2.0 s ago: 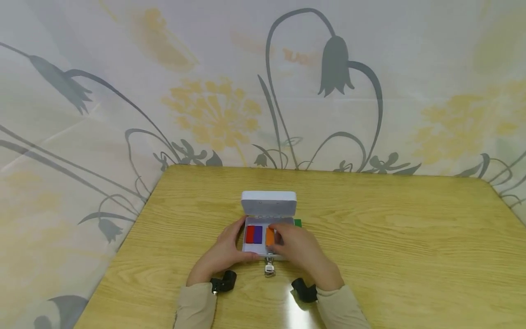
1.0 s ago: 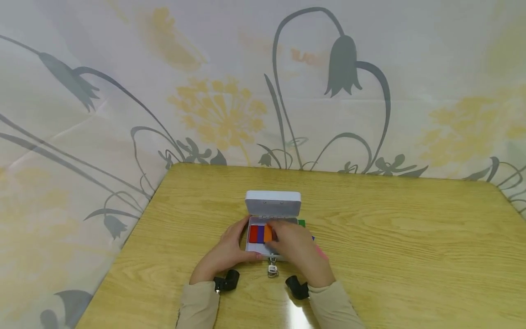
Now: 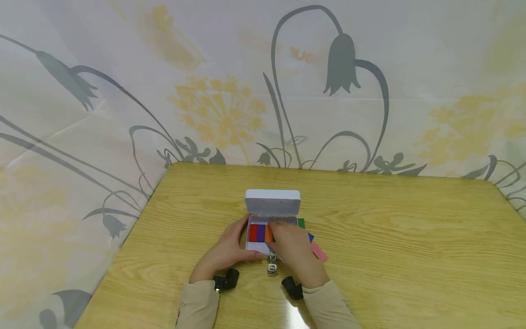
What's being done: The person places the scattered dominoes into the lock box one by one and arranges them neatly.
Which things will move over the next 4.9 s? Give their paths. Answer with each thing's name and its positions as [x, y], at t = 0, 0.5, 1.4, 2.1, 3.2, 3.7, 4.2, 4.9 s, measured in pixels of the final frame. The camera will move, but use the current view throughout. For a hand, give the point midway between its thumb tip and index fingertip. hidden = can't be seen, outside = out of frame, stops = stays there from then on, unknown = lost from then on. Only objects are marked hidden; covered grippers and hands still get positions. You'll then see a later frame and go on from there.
right hand: [272, 238] [272, 236] [270, 232] [270, 224] [280, 227] [281, 226] [291, 225] [312, 227]

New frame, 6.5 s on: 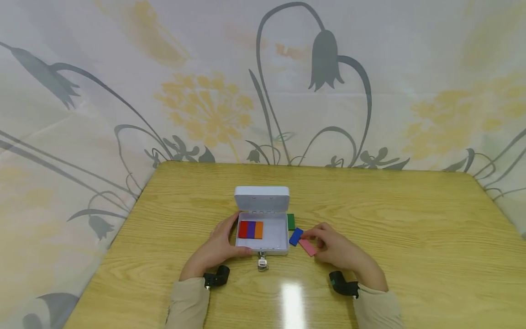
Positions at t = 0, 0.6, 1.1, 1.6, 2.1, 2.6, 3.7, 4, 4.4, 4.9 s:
pink domino: [308, 247] [308, 248] [306, 248] [307, 243] [306, 237] [299, 229] [282, 232] [279, 232] [274, 232] [272, 231]
right hand: [311, 246] [308, 247] [306, 247] [307, 242] [306, 237] [299, 228] [282, 232] [279, 232] stops

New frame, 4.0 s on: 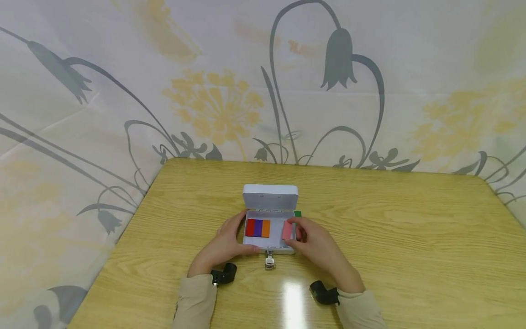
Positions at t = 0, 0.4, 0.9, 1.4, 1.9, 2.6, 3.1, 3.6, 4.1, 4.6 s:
pink domino: [287, 231] [282, 231] [280, 231] [278, 228] [277, 229] [275, 229] stops
right hand: [287, 232] [284, 232] [282, 231] [280, 228] [278, 230] [276, 230] stops

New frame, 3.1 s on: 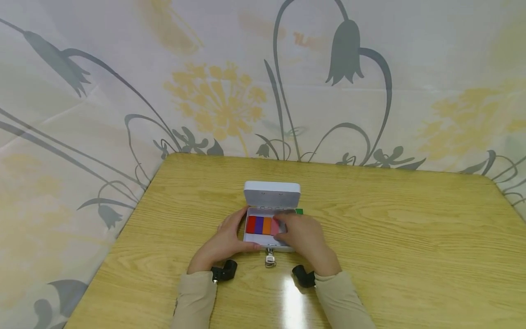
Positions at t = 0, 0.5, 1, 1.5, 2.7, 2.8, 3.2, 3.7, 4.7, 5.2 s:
right hand: [276, 228] [276, 227] [276, 227] [275, 225] [283, 222] [284, 222] [292, 216] [300, 214] [305, 213] [302, 215]

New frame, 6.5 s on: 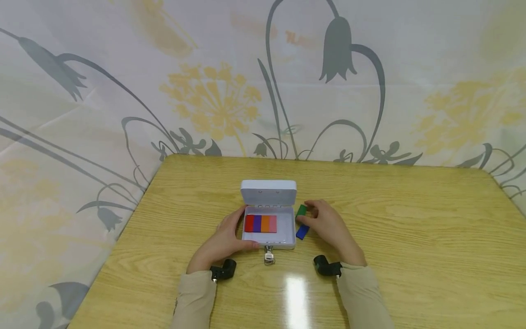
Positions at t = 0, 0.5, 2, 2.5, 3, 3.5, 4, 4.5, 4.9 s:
green domino: [302, 212] [302, 210] [295, 213] [291, 216] [284, 219] [283, 221] stops
right hand: [303, 210] [301, 209] [295, 213] [292, 216] [286, 219] [283, 221] stops

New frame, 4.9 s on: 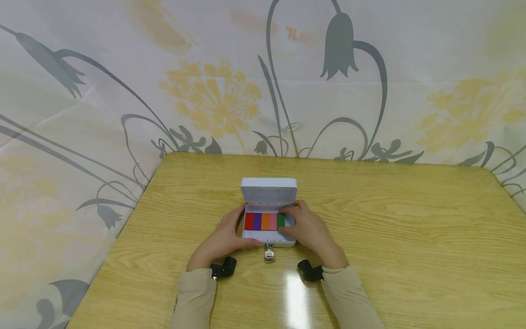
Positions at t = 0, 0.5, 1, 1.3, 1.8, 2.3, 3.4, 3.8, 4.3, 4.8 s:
right hand: [282, 220] [281, 222] [281, 221] [281, 220] [289, 215] [301, 213] [306, 229] [304, 231] [305, 228] [304, 225]

